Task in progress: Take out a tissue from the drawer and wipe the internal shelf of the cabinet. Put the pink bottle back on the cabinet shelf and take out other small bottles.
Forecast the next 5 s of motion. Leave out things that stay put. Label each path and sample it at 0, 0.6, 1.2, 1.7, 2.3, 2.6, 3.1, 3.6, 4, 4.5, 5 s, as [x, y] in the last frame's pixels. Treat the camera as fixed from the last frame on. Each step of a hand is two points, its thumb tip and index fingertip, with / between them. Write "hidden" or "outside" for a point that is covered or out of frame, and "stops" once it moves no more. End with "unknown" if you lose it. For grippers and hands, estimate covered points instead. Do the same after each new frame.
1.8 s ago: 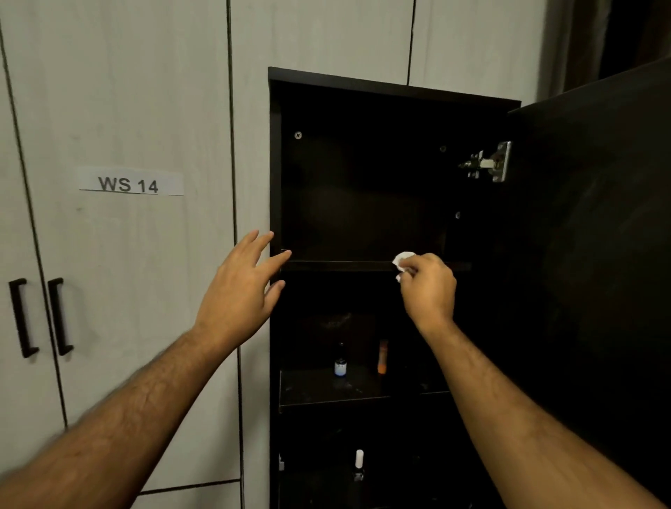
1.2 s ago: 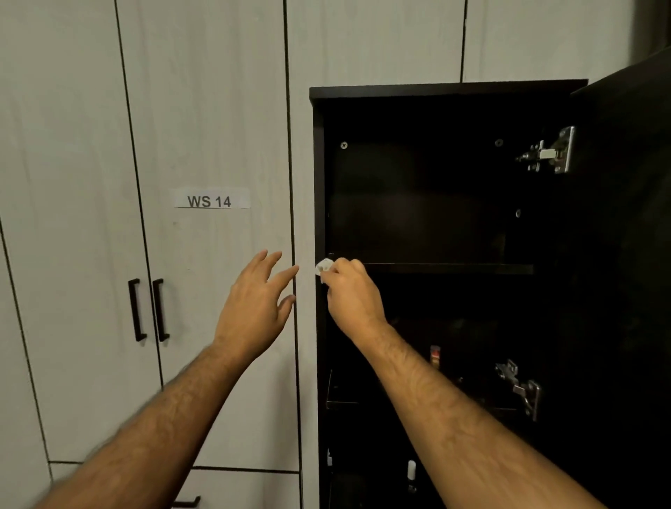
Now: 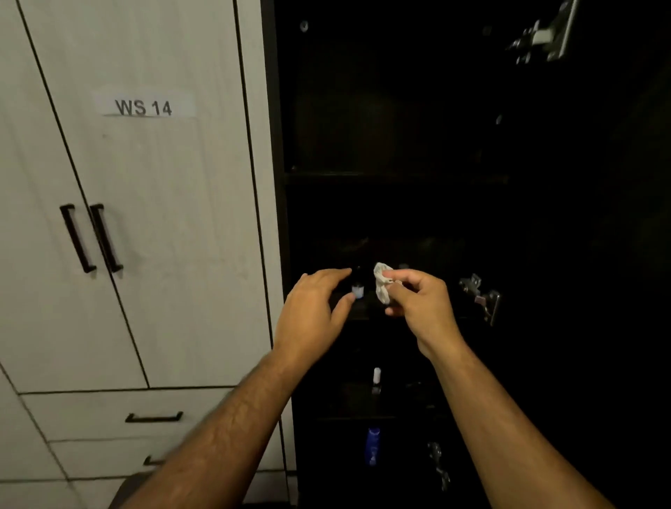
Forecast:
white tissue: [383, 282] [278, 389] [152, 486] outside [177, 507] [186, 495] [185, 485] [185, 485] hidden hidden hidden
pink bottle: hidden outside outside outside outside outside outside [153, 504] [142, 448] [175, 333] [250, 296]
left hand: [352, 292]/[349, 264] [280, 394]/[285, 407] [141, 494]/[149, 495] outside outside/[171, 501] [144, 502]/[146, 497] outside [144, 508]/[148, 504] [134, 453]/[137, 443] [163, 335]/[171, 322] [240, 301]/[249, 278]
right hand: [387, 282]/[379, 271] [283, 402]/[292, 380] [161, 484]/[165, 472] outside outside/[181, 507] [190, 495]/[190, 492] outside outside/[161, 503] [143, 454]/[149, 445] [177, 343]/[185, 334] [252, 308]/[264, 292]

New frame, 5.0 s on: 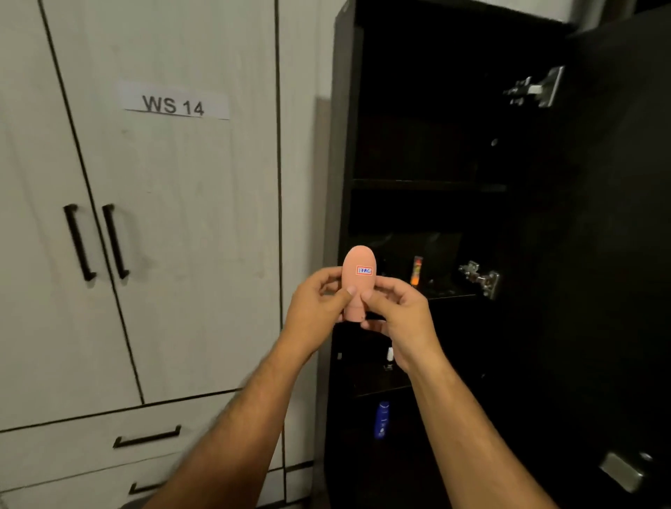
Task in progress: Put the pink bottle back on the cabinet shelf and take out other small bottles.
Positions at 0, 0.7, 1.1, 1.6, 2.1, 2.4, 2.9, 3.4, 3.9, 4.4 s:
pink bottle: [359, 281] [476, 202] [466, 154] [427, 142] [417, 150] stops
left hand: [351, 286]/[349, 267] [472, 210]/[463, 189] [463, 163]/[460, 143] [424, 149]/[418, 135] [413, 157]/[408, 146] [413, 157]/[410, 148] [413, 156]/[412, 150] [413, 159]/[412, 154] [443, 133]/[436, 127] [401, 259]/[396, 252]
right hand: [364, 290]/[365, 278] [479, 210]/[482, 198] [469, 162]/[468, 152] [428, 152]/[432, 142] [417, 161]/[423, 153] [417, 160]/[422, 155] [417, 160]/[422, 155] [420, 160]/[424, 159] [473, 144]/[469, 145] [427, 268]/[429, 264]

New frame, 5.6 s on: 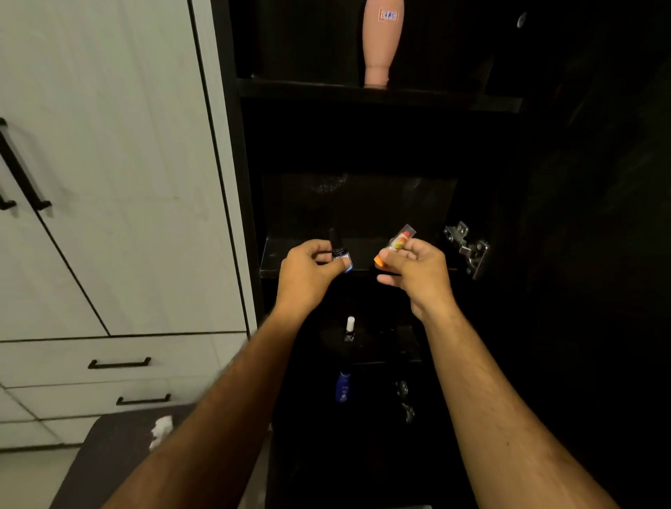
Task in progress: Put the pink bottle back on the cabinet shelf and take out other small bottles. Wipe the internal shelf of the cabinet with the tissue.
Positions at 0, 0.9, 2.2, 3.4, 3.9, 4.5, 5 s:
white tissue: [161, 430] [161, 430] [161, 430] [149, 434] [149, 410] [219, 374] [296, 311]
small dark bottle with blue-white label: [341, 254] [109, 411] [115, 466] [135, 465] [135, 465] [135, 465] hidden
small orange tube: [394, 246] [166, 397] [136, 459] [145, 459] [145, 459] [145, 459] hidden
left hand: [348, 260]/[330, 241] [125, 421]/[123, 405] [117, 471]/[112, 463] [118, 450]/[119, 446] [151, 416]/[155, 421] [212, 364]/[217, 373] [266, 292]/[277, 295]
right hand: [382, 251]/[383, 245] [164, 408]/[163, 400] [134, 467]/[142, 462] [153, 432]/[156, 429] [147, 417]/[152, 419] [251, 355]/[246, 356] [309, 306]/[336, 290]

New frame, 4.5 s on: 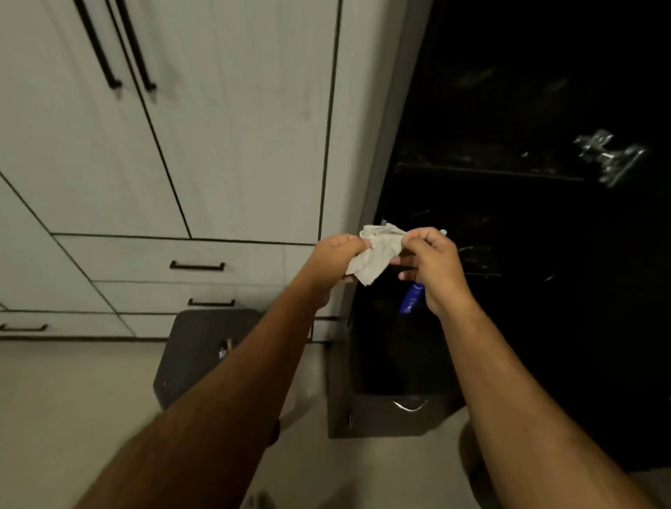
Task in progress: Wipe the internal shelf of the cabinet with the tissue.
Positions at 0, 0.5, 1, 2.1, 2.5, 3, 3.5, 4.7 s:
white tissue: [376, 252] [458, 197] [529, 165] [525, 147] [540, 146] [540, 145] [540, 144] [542, 152]
left hand: [367, 244]/[371, 251] [433, 176]/[438, 181] [478, 131]/[486, 131] [508, 119]/[509, 124] [497, 127]/[500, 130] [491, 139]/[493, 137] [500, 166]/[495, 143] [500, 117]/[495, 131]
right hand: [405, 238]/[402, 238] [474, 192]/[500, 179] [547, 168]/[537, 152] [500, 148]/[518, 148] [510, 139]/[540, 149] [511, 132]/[542, 153] [516, 134]/[542, 151] [519, 160]/[535, 158]

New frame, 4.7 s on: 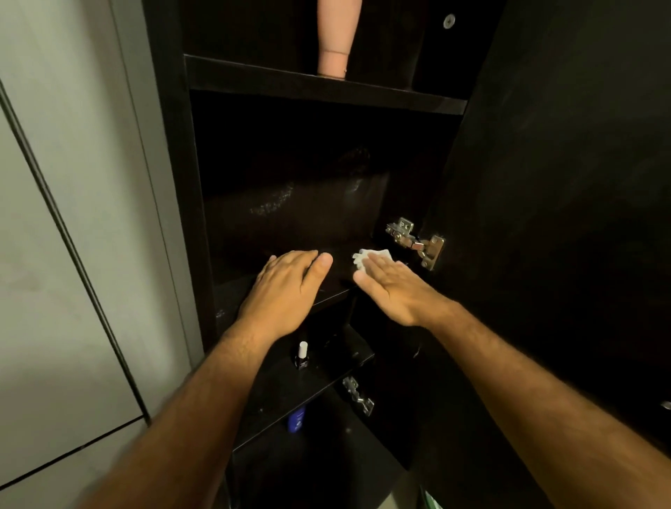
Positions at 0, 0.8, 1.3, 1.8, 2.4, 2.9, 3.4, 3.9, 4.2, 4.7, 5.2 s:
white tissue: [371, 258] [350, 248] [348, 251] [349, 259] [355, 260] [338, 259] [328, 261] [284, 294] [319, 266] [254, 307] [277, 273]
left hand: [326, 256]/[320, 248] [319, 275]/[291, 263] [316, 279]/[282, 263] [311, 279]/[280, 262] [325, 315]/[282, 273] [272, 340]/[235, 283] [242, 340]/[182, 282] [239, 339]/[171, 283] [235, 343]/[152, 290] [233, 348]/[140, 296] [215, 350]/[119, 305]
right hand: [356, 275]/[365, 257] [325, 267]/[335, 247] [327, 269]/[333, 250] [351, 277]/[336, 259] [355, 283]/[343, 257] [331, 279]/[325, 256] [312, 281]/[314, 259] [292, 312]/[271, 286] [294, 288]/[304, 269] [252, 340]/[239, 303] [249, 305]/[263, 279]

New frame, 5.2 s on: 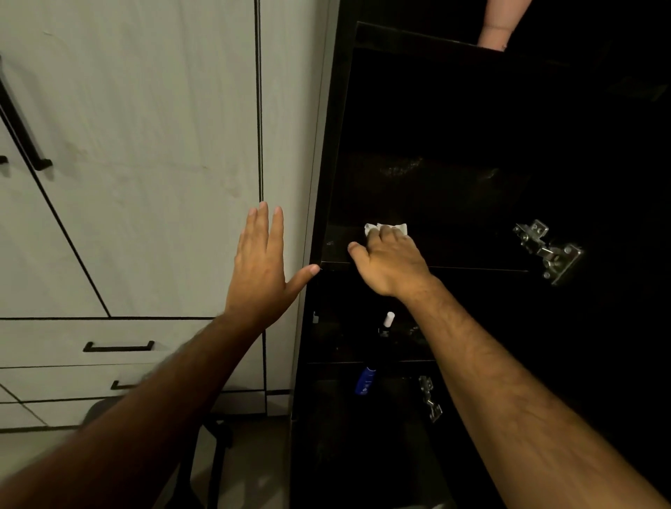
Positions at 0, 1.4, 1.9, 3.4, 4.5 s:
white tissue: [385, 230] [353, 247] [344, 265] [394, 260] [477, 271]
left hand: [318, 262]/[273, 206] [312, 256]/[265, 204] [309, 256]/[263, 207] [388, 305]/[364, 247] [418, 286]/[399, 236]
right hand: [353, 244]/[372, 234] [336, 313]/[341, 230] [354, 291]/[334, 250] [388, 273]/[387, 256] [471, 276]/[467, 262]

